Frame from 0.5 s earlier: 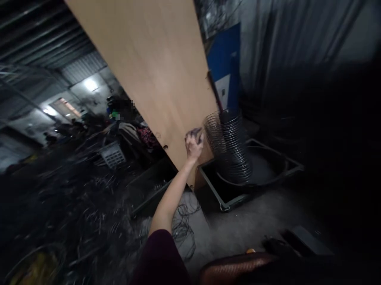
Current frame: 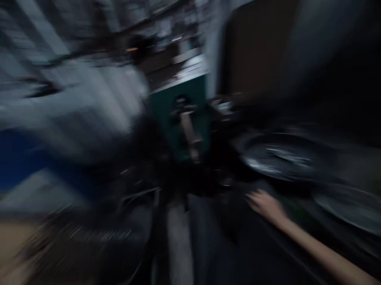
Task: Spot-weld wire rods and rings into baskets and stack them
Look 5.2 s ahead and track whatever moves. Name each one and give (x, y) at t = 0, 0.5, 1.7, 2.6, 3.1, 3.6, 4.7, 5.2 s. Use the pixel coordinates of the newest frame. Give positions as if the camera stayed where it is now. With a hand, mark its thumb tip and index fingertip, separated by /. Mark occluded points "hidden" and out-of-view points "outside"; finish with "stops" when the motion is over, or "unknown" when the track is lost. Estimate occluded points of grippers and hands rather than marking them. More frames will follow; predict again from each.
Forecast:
round wire basket frame: hidden hidden (228, 207) (227, 207) (237, 201) hidden (233, 209) (216, 180)
curved wire rod: hidden hidden hidden hidden hidden (285, 110) (221, 166) (210, 151)

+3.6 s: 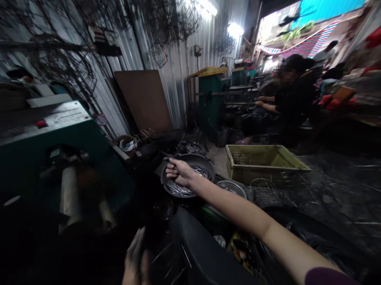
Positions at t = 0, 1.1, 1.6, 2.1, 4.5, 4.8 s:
round wire basket frame: hidden outside (127, 271) (115, 263) (131, 232) (132, 230)
curved wire rod: (166, 157) (133, 235) (116, 220) (111, 232) hidden hidden
right hand: (169, 161)/(165, 165) (136, 255)/(134, 247) (110, 224)/(110, 222) (99, 223)/(104, 221) unknown

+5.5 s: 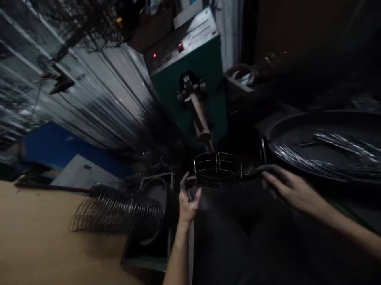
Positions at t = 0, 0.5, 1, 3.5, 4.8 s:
round wire basket frame: (218, 171) (215, 169) (214, 169) hidden (253, 221)
curved wire rod: (263, 152) (221, 139) (216, 147) hidden hidden
left hand: (204, 189)/(191, 173) (206, 167)/(192, 152) (204, 166)/(190, 153) (229, 219)/(223, 197) (246, 181)/(251, 184)
right hand: (259, 173)/(255, 169) (216, 140)/(216, 140) (207, 139)/(215, 142) unknown

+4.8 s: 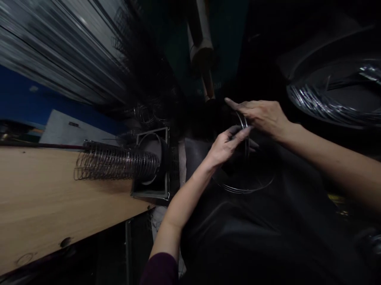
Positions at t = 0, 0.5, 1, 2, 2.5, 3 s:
round wire basket frame: (243, 169) (239, 165) (236, 167) (217, 121) (216, 112) (212, 109)
left hand: (248, 128)/(251, 132) (244, 119)/(245, 125) (234, 109)/(243, 115) (213, 127)/(202, 112) (209, 119)/(193, 100) (207, 115)/(192, 95)

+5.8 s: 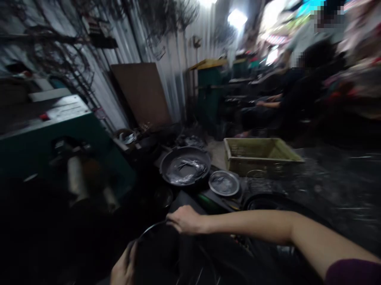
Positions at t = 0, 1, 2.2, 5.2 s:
round wire basket frame: (193, 276) outside outside (128, 284)
left hand: (135, 247)/(141, 238) (123, 244)/(128, 231) (102, 231)/(106, 233) outside
right hand: (170, 225)/(170, 222) (149, 218)/(135, 218) (129, 210)/(128, 209) (206, 187)/(207, 188)

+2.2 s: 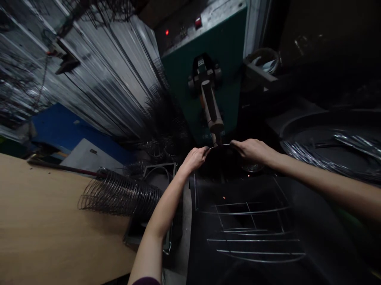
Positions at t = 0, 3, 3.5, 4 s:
round wire basket frame: (253, 231) (215, 193) (229, 170) (210, 168)
left hand: (210, 150)/(211, 153) (191, 181)/(193, 183) (202, 163)/(206, 165) (192, 167)/(197, 169)
right hand: (235, 148)/(231, 147) outside unknown

